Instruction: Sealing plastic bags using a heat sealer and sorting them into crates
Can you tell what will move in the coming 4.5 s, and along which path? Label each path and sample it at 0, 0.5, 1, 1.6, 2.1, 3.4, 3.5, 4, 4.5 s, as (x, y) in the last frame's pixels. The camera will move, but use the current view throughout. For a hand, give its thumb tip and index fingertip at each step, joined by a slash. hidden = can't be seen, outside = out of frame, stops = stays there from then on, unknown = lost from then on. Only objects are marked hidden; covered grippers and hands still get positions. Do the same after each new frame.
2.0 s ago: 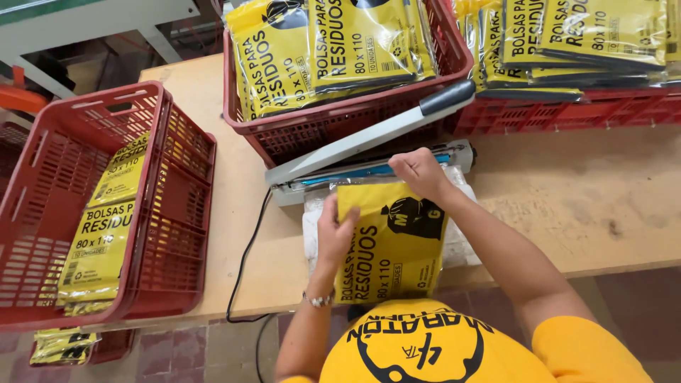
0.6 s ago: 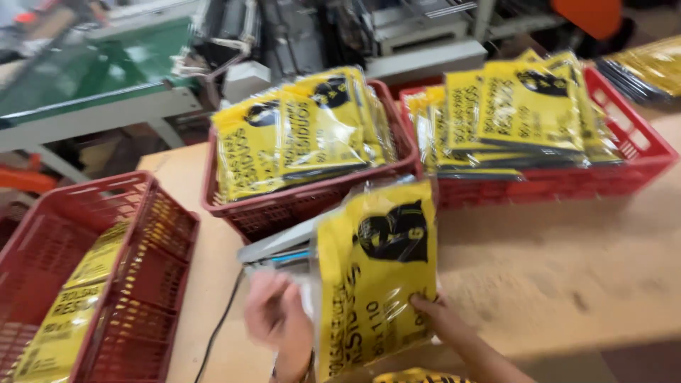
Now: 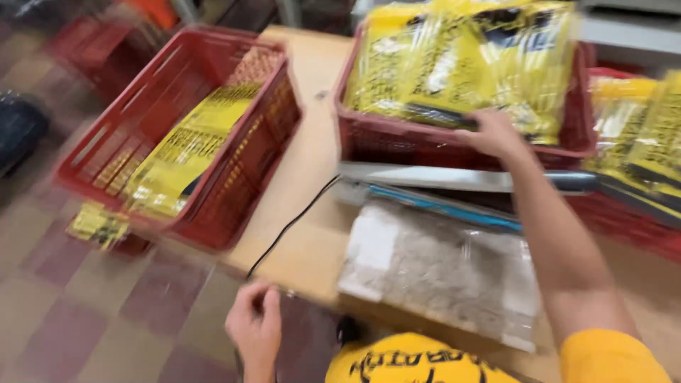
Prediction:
yellow pack of garbage bags: (463, 64) (461, 112) stops
yellow pack of garbage bags: (176, 170) (176, 170) (170, 156) (213, 130) (269, 96) (426, 277) stops
left hand: (271, 286)/(270, 282) (179, 165)/(182, 169) (257, 123)/(260, 134) (221, 141)/(225, 130) (235, 128)/(242, 105) (386, 199)/(380, 199) (376, 195)/(373, 194) (472, 296)/(476, 261) (470, 298)/(476, 261)
right hand: (456, 130)/(469, 115) (437, 230)/(428, 220) (408, 287)/(402, 289) (381, 280)/(376, 279) (345, 241)/(366, 200) (478, 229)/(476, 227) (478, 233)/(478, 230) (491, 230)/(493, 220) (500, 208)/(511, 202)

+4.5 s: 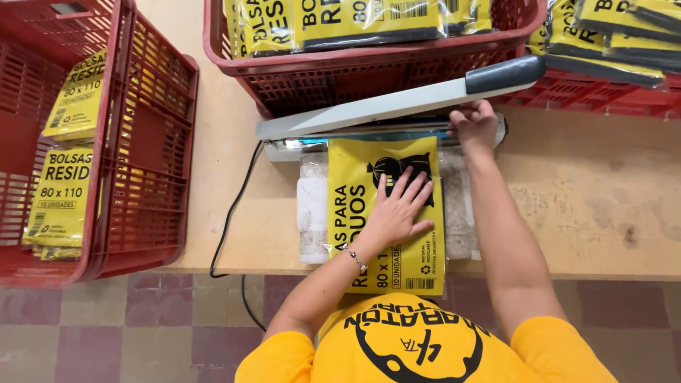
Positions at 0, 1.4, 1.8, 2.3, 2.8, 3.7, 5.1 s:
grey heat sealer with lever arm: (399, 103) (399, 103) (399, 103) (399, 103) (389, 116) (384, 128) (390, 131)
left hand: (434, 224)/(432, 184) (326, 162)/(319, 160) (321, 157)/(317, 154) (319, 155)/(314, 153) (320, 152)/(314, 152) (340, 167)/(326, 161) (355, 188)/(335, 171)
right hand: (447, 115)/(457, 104) (437, 149)/(447, 142) (436, 140)/(437, 136) (436, 136)/(434, 133) (380, 94)/(402, 101) (380, 111)/(400, 112) (385, 113)/(405, 117)

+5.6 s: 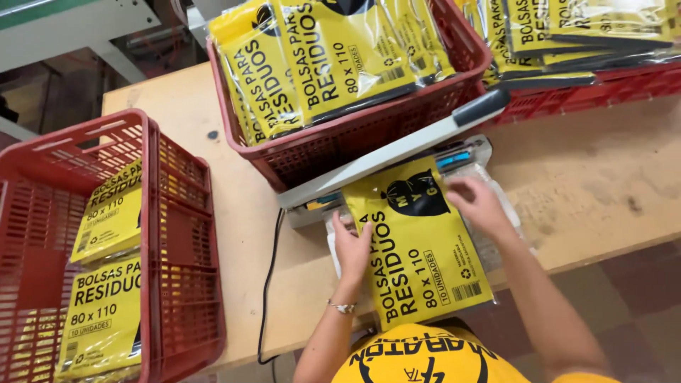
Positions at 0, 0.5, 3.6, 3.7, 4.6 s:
yellow pack of garbage bags: (417, 240) (435, 229) (360, 84) stops
yellow pack of garbage bags: (102, 317) (102, 317) (102, 174) (74, 189) (409, 223)
left hand: (372, 223)/(342, 212) (422, 229)/(414, 221) (48, 188)/(65, 190) outside/(9, 199) (376, 241)/(311, 236)
right hand: (445, 196)/(446, 185) (472, 234)/(479, 213) unknown

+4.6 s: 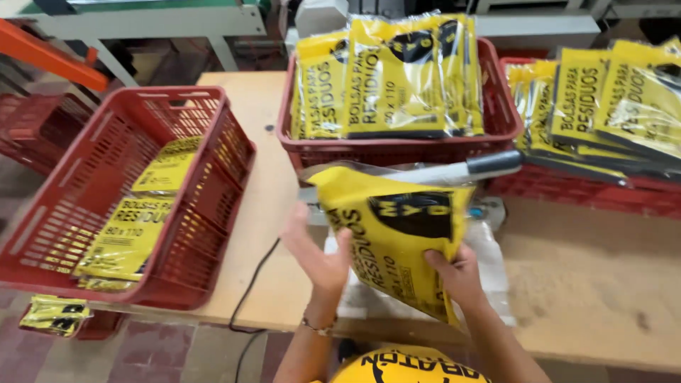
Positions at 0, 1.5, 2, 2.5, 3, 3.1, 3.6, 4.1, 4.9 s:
yellow pack of garbage bags: (394, 239) (405, 279) (402, 278) (400, 279) (402, 282) (403, 286) (402, 279) stops
grey heat sealer with lever arm: (415, 176) (415, 176) (415, 176) (415, 176) (405, 198) (402, 203) stops
left hand: (349, 228)/(300, 205) (358, 218)/(354, 221) (347, 222)/(346, 221) (345, 221)/(343, 222) (351, 217)/(348, 220) (351, 217)/(348, 221) (365, 232)/(351, 225) (368, 235)/(353, 226) (376, 240)/(353, 230)
right hand: (424, 251)/(426, 251) (451, 217)/(457, 210) (449, 217)/(450, 212) (444, 192)/(442, 189) (403, 189)/(421, 196) (401, 188)/(421, 197) (399, 192)/(415, 195) stops

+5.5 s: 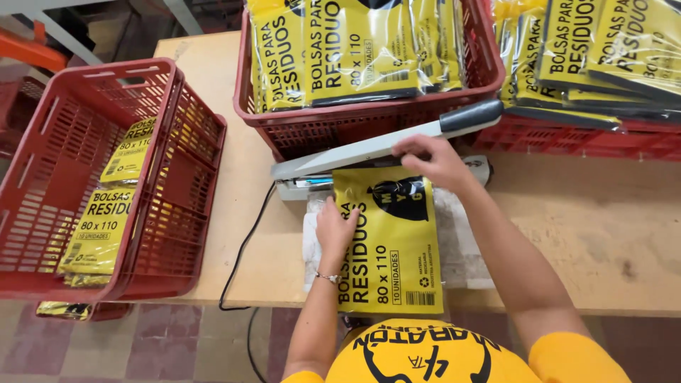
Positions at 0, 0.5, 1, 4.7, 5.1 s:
yellow pack of garbage bags: (388, 240) (394, 239) (431, 243) (364, 49) (364, 49)
yellow pack of garbage bags: (98, 230) (98, 230) (98, 230) (43, 180) (207, 209)
left hand: (358, 210)/(334, 199) (366, 224)/(351, 205) (359, 200)/(360, 199) outside (161, 160)/(152, 158)
right hand: (402, 160)/(392, 147) (423, 244)/(429, 233) (461, 250)/(466, 233) (378, 215)/(377, 213) (333, 215)/(343, 167)

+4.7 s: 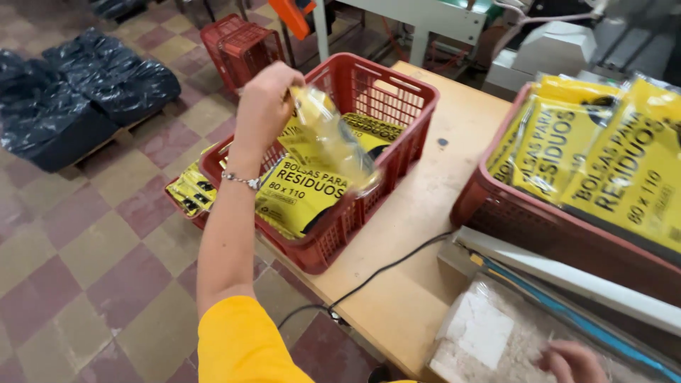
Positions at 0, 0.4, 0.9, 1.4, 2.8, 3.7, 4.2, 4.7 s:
yellow pack of garbage bags: (325, 138) (560, 300) outside (535, 382) outside outside outside outside
grey heat sealer with lever arm: (580, 274) (580, 274) (580, 274) (580, 274) (565, 302) stops
left hand: (286, 85)/(304, 88) (507, 212)/(501, 206) (511, 300)/(505, 306) (490, 278)/(473, 280) (502, 298)/(484, 299) (515, 322)/(489, 310) (518, 328)/(491, 309) (516, 346)/(487, 321)
right hand: (550, 351)/(550, 348) (521, 325)/(557, 286) outside (612, 351)/(621, 354) (583, 287)/(593, 305) (581, 291)/(590, 308) stops

